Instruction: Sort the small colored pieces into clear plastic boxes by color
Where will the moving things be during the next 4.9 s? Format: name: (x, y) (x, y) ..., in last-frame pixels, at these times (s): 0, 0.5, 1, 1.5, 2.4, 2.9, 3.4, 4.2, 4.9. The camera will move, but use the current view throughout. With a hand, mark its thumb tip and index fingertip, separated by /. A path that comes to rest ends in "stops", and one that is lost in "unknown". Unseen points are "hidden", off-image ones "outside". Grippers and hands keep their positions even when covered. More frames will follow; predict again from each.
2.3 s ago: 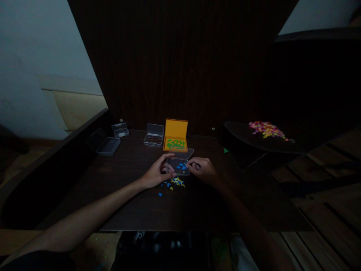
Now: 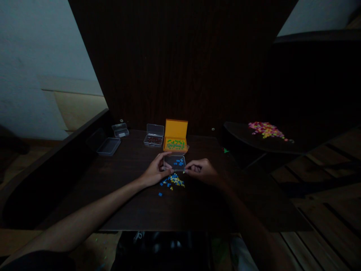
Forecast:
clear plastic box with blue pieces: (175, 162) (178, 167) (179, 168) (179, 168) (177, 166) (174, 161) (173, 160) (173, 160) (178, 170)
left hand: (175, 171)/(171, 154) (177, 177)/(176, 158) (177, 178)/(177, 159) (177, 178)/(176, 159) (175, 176)/(175, 156) (175, 173)/(172, 153) (174, 171)/(170, 151) (174, 170)/(169, 151) (180, 182)/(179, 160)
right hand: (185, 171)/(185, 171) (184, 170)/(182, 169) (183, 171)/(182, 170) (182, 170)/(181, 169) (186, 168)/(182, 166) (183, 173)/(184, 169) (186, 182)/(184, 183) (185, 182)/(184, 182) (183, 169)/(182, 169)

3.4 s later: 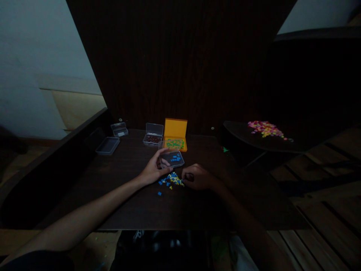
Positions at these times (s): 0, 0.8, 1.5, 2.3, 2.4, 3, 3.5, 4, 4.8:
clear plastic box with blue pieces: (173, 159) (172, 159) (178, 169) (175, 161) (173, 160) (173, 160) (173, 160) (173, 160) (175, 163)
left hand: (173, 170)/(169, 150) (173, 170)/(169, 150) (180, 182)/(179, 159) (175, 173)/(172, 153) (174, 171)/(170, 151) (174, 170)/(169, 151) (174, 171)/(170, 151) (173, 171)/(170, 152) (176, 175)/(174, 155)
right hand: (186, 181)/(183, 182) (185, 181)/(183, 181) (183, 168)/(181, 168) (184, 177)/(183, 177) (183, 182)/(181, 181) (184, 184)/(179, 181) (184, 185)/(179, 182) (183, 185)/(178, 181) (182, 169)/(181, 168)

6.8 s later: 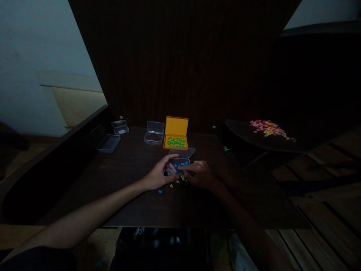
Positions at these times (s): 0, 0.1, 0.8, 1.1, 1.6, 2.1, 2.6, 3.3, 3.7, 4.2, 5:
clear plastic box with blue pieces: (179, 165) (179, 164) (177, 163) (173, 157) (171, 155) (172, 157) (171, 157) (172, 158) (173, 159) (173, 159) (176, 162)
left hand: (180, 178)/(179, 157) (180, 178)/(178, 156) (178, 175)/(176, 154) (173, 167)/(170, 148) (172, 165)/(168, 147) (172, 166)/(169, 147) (172, 166)/(169, 147) (173, 168)/(170, 149) (174, 169)/(171, 150) (174, 169)/(171, 150) (176, 173)/(175, 153)
right hand: (184, 173)/(179, 169) (184, 173)/(179, 170) (185, 169)/(182, 167) (184, 180)/(185, 178) (183, 180)/(184, 175) (179, 180)/(181, 177) (182, 181)/(180, 180) (183, 178)/(181, 180) (182, 178)/(181, 180) (181, 180)/(179, 181) (185, 163)/(184, 164)

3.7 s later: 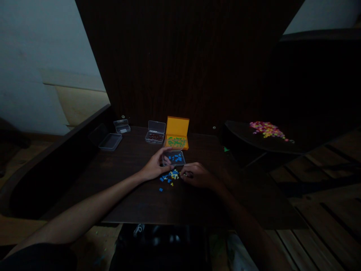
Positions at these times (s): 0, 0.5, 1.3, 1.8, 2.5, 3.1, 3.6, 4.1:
right hand: (183, 177)/(181, 178) (181, 178)/(180, 180) (185, 163)/(184, 164) (184, 165)/(182, 166) (188, 172)/(183, 170) (186, 172)/(181, 167) stops

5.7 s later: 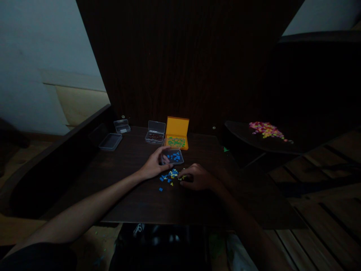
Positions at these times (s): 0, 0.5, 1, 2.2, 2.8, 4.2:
right hand: (182, 184)/(178, 179) (181, 182)/(176, 176) (180, 185)/(174, 175) (180, 185)/(176, 181) (179, 191)/(174, 186) (180, 180)/(176, 171)

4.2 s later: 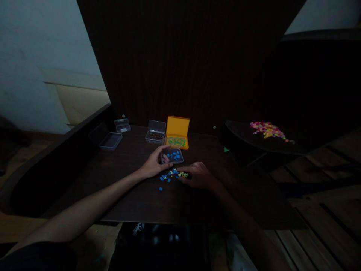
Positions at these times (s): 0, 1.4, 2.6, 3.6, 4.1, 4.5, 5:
right hand: (180, 180)/(176, 171) (179, 181)/(177, 171) (175, 185)/(173, 173) (180, 178)/(177, 174) (179, 184)/(177, 179) (176, 186)/(172, 178) (179, 186)/(177, 181)

